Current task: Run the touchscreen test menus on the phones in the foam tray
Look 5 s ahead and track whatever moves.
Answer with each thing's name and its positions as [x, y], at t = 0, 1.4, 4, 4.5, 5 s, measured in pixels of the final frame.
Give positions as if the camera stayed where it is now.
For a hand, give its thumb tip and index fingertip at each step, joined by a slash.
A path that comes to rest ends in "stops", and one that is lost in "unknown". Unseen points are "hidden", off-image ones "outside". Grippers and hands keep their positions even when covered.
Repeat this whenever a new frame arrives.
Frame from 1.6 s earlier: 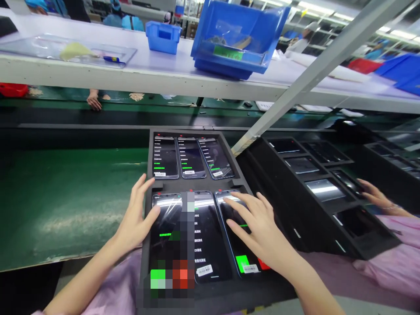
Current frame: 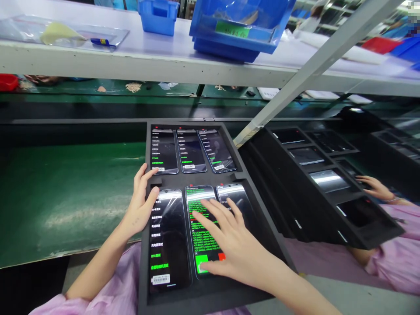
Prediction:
right hand: [203, 257]/[195, 214] [221, 255]/[208, 267] unknown

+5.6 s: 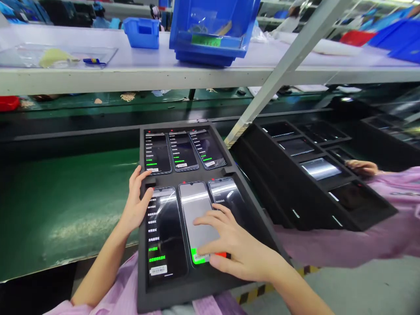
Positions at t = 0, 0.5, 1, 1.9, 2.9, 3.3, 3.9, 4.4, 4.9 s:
right hand: [207, 253]/[200, 259] [211, 223]/[202, 226] [209, 231]/[200, 234] [209, 227]/[199, 219] [208, 224]/[200, 216] [205, 231]/[199, 211] [203, 235]/[198, 210] [206, 230]/[199, 226] [199, 244]/[194, 217]

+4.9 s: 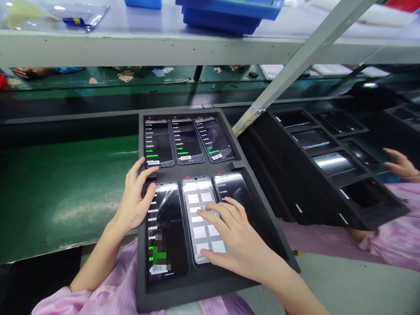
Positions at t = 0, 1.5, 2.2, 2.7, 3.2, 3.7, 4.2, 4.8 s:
right hand: [202, 245]/[198, 216] [191, 227]/[186, 208] [200, 284]/[194, 259] [227, 280]/[211, 258] [248, 267]/[230, 253] [240, 229]/[222, 226] [225, 193]/[211, 197] [213, 172]/[203, 182]

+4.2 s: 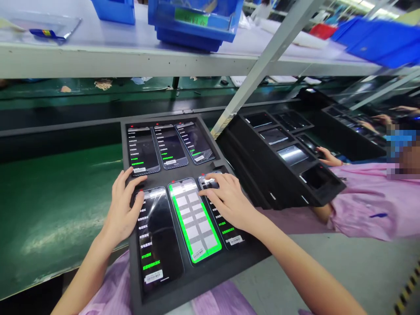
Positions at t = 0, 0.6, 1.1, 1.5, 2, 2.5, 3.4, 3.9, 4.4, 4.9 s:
right hand: [209, 191]/[198, 197] [197, 173]/[189, 184] [176, 179]/[170, 190] [194, 179]/[181, 184] [208, 189]/[197, 193] [206, 207]/[194, 205] [200, 237]/[185, 226] [206, 250]/[189, 240] [214, 208]/[201, 202] [197, 208]/[187, 202]

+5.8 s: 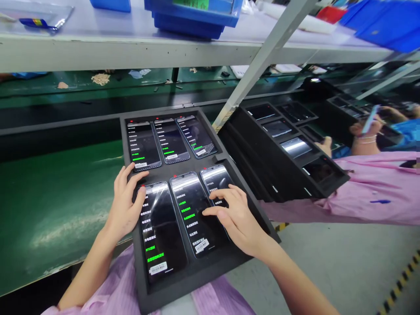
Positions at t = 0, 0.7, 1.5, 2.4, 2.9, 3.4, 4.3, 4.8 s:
right hand: [221, 210]/[203, 214] [214, 217]/[198, 220] [212, 222]/[206, 203] [217, 216]/[208, 204] [224, 233]/[206, 225] [211, 238]/[199, 226] [214, 253]/[203, 247] [221, 247]/[204, 242]

